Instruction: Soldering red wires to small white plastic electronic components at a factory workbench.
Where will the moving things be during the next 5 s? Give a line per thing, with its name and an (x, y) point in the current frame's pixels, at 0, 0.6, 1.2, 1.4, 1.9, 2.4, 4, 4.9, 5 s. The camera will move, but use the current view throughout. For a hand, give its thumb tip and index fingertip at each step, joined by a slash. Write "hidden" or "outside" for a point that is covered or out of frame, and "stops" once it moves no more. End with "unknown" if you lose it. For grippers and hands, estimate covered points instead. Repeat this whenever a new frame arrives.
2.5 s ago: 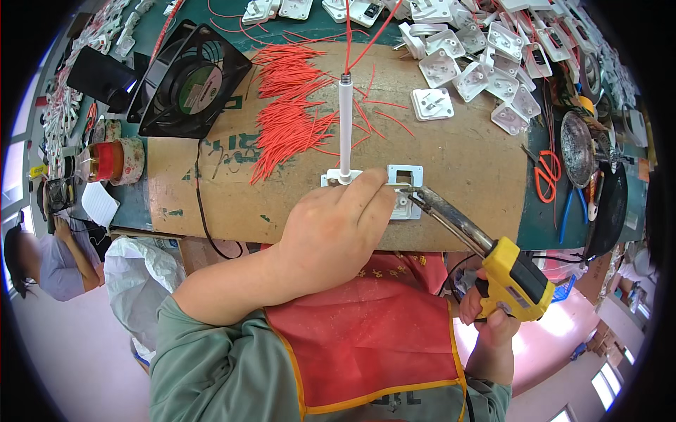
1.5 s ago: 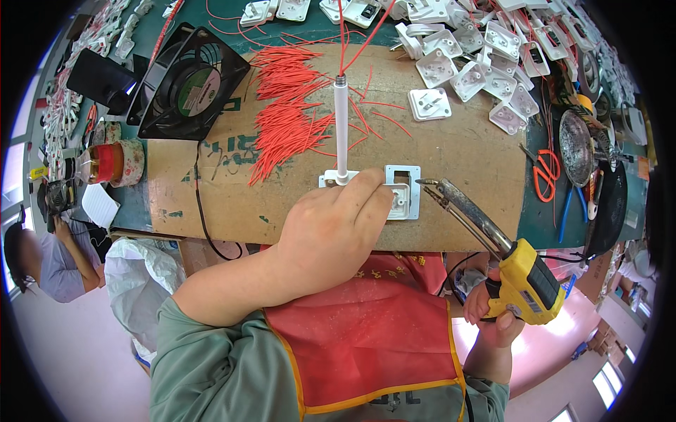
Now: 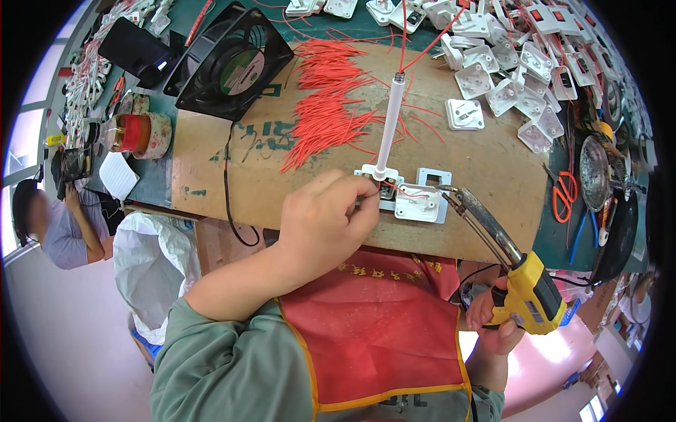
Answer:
yellow soldering gun: (530, 289) (527, 291) (524, 291) (510, 297) (498, 294) (494, 291) (516, 295) (522, 291) (522, 290)
left hand: (370, 199)/(368, 193) (373, 213)/(383, 202) (372, 206)/(378, 194) (364, 196)/(371, 188) (360, 199)/(366, 188) (358, 199)/(365, 190) (357, 197)/(364, 191) (357, 192)/(362, 183) (357, 187)/(361, 176)
right hand: (510, 331)/(496, 275) (507, 330)/(493, 274) (504, 332)/(487, 272) (491, 338)/(479, 276) (476, 334)/(465, 277) (470, 337)/(458, 284) (489, 333)/(479, 271) (496, 330)/(487, 265) (495, 329)/(487, 265)

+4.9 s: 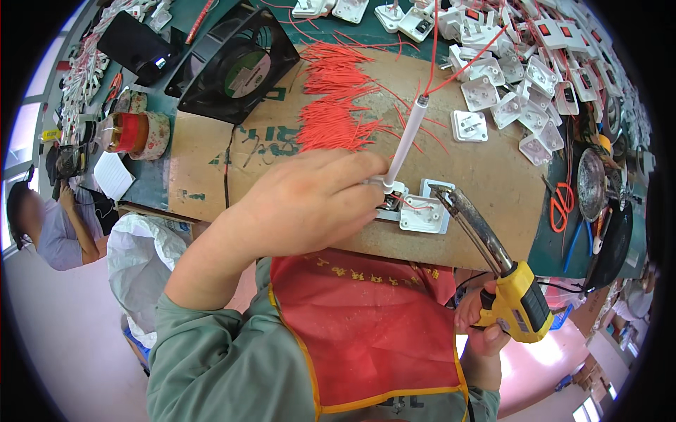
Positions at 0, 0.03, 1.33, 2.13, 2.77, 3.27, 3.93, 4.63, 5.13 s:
yellow soldering gun: (520, 300) (520, 299) (518, 299) (487, 314) (486, 308) (484, 306) (489, 311) (485, 308) (498, 314)
short red wire: hidden hidden (332, 174) (376, 201) stops
left hand: (362, 201)/(368, 193) (362, 197)/(368, 186) (319, 147)/(319, 136) (370, 216)/(378, 208) stops
right hand: (494, 337)/(486, 274) (494, 337)/(486, 274) (491, 337)/(483, 277) (457, 346)/(454, 318) (457, 340)/(454, 304) (456, 342)/(454, 301) (459, 340)/(455, 308) (452, 339)/(453, 310) (465, 351)/(465, 297)

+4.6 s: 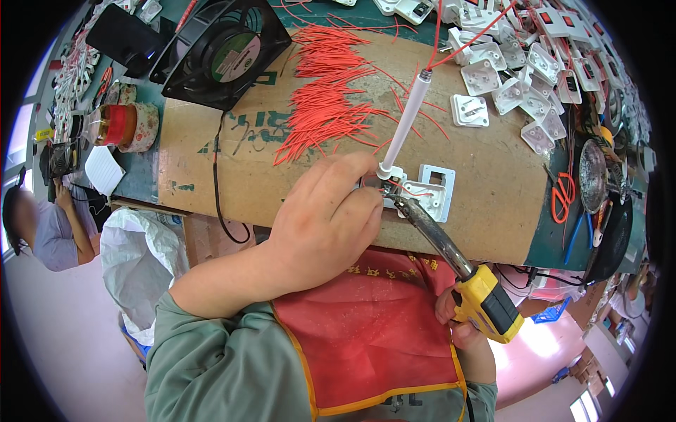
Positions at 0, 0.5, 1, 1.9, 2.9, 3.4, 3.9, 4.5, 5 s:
yellow soldering gun: (486, 301) (500, 307) (511, 306) (515, 304) (497, 325) stops
short red wire: (372, 188) (372, 188) (372, 188) (363, 205) (417, 207) stops
left hand: (367, 203)/(376, 195) (368, 205)/(373, 196) (367, 202)/(377, 196) (343, 218)/(347, 205) (401, 206)/(401, 200) (401, 207)/(402, 203) stops
right hand: (452, 332)/(453, 302) (466, 345)/(466, 288) (482, 339)/(478, 275) (488, 338)/(484, 273) (466, 345)/(466, 324) (463, 337)/(462, 318) stops

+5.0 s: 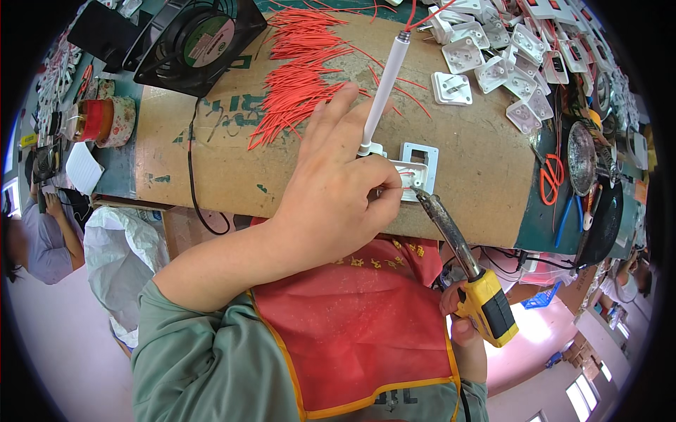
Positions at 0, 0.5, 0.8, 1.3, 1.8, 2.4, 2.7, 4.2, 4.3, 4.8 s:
yellow soldering gun: (487, 307) (485, 306) (486, 307) (487, 310) (486, 311) (494, 315) (531, 293) (545, 212) (547, 216) (546, 220)
white switch housing with tube and red leads: (367, 139) (365, 139) (366, 138) (367, 137) (368, 138) (368, 136) (353, 132) (371, 143) (386, 189) (84, 246)
white square plug base: (407, 180) (407, 180) (407, 180) (407, 180) (407, 180) (407, 180) (407, 180) (402, 186) (410, 199) (102, 228)
left hand: (386, 188)/(381, 186) (383, 187)/(381, 183) (383, 186)/(382, 183) (383, 186)/(382, 183) (384, 187)/(382, 183) (387, 186)/(385, 183) (376, 188)/(373, 182) (374, 199)/(396, 169) (379, 203)/(400, 177) (120, 238)/(99, 232)
right hand: (456, 325)/(452, 301) (456, 325)/(453, 299) (454, 327)/(451, 303) (455, 326)/(451, 302) (454, 326)/(452, 303) (465, 333)/(461, 308) (506, 316)/(517, 260) (529, 244)/(508, 188) (529, 244)/(511, 190) (529, 245)/(515, 192)

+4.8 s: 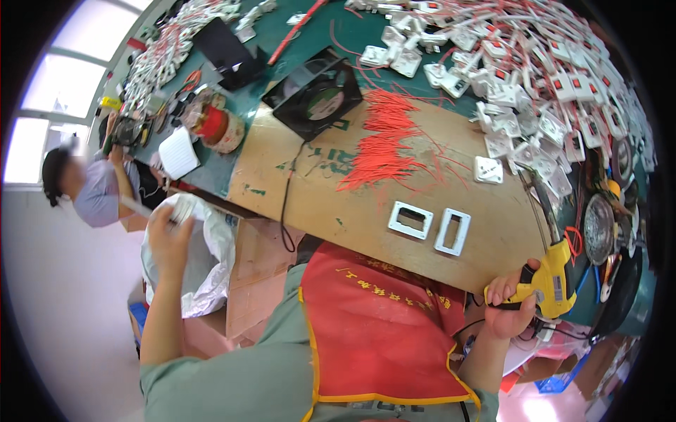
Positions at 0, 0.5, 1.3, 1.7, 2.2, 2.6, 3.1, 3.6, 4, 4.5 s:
yellow soldering gun: (553, 280) (554, 281) (553, 279) (553, 281) (553, 282) (548, 280) (571, 295) (568, 299) (586, 300) (584, 298)
white square plug base: (488, 170) (488, 170) (428, 215) hidden hidden hidden (443, 233) stops
left hand: (193, 225)/(175, 212) (340, 210)/(340, 175) (411, 224)/(440, 194) (436, 251)/(473, 228) (439, 254)/(463, 229) (442, 259)/(460, 236) (502, 218)/(511, 182) (580, 140)/(580, 120) (512, 174)/(525, 152) (434, 202)/(451, 168)
right hand: (535, 300)/(531, 257) (534, 299)/(529, 256) (532, 296)/(529, 253) (531, 297)/(529, 254) (531, 299)/(527, 253) (530, 297)/(524, 255) (552, 307)/(554, 269) (559, 310)/(556, 268) (585, 308)/(573, 285) (575, 322)/(570, 302)

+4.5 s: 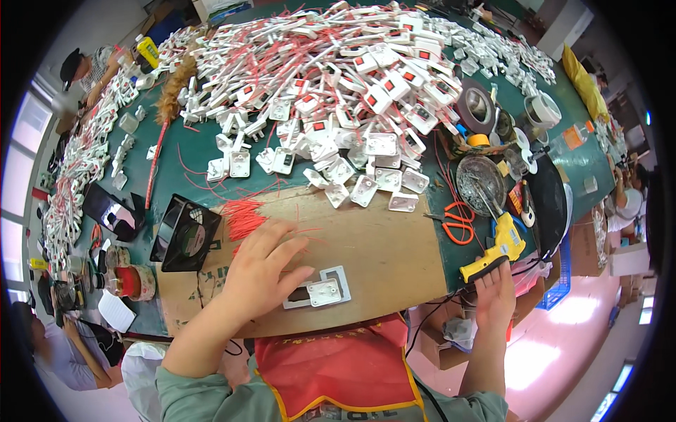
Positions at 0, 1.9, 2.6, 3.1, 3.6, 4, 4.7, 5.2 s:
yellow soldering gun: (507, 242) (475, 233) stops
heap of white switch housings with red leads: (322, 76) (339, 85) (335, 89) (321, 85) (311, 85) (311, 91) (311, 84) (311, 84)
left hand: (307, 272)/(304, 242) (258, 333)/(234, 297) (264, 333)/(241, 297) (271, 329)/(247, 293) (276, 323)/(251, 289) (275, 319)/(251, 287) stops
right hand: (510, 266)/(497, 253) (426, 8)/(423, 19) (416, 29)/(404, 43) (401, 20)/(390, 35) (396, 26)/(384, 42) (400, 46)/(398, 40) (421, 9)/(425, 14) (400, 2)/(411, 17)

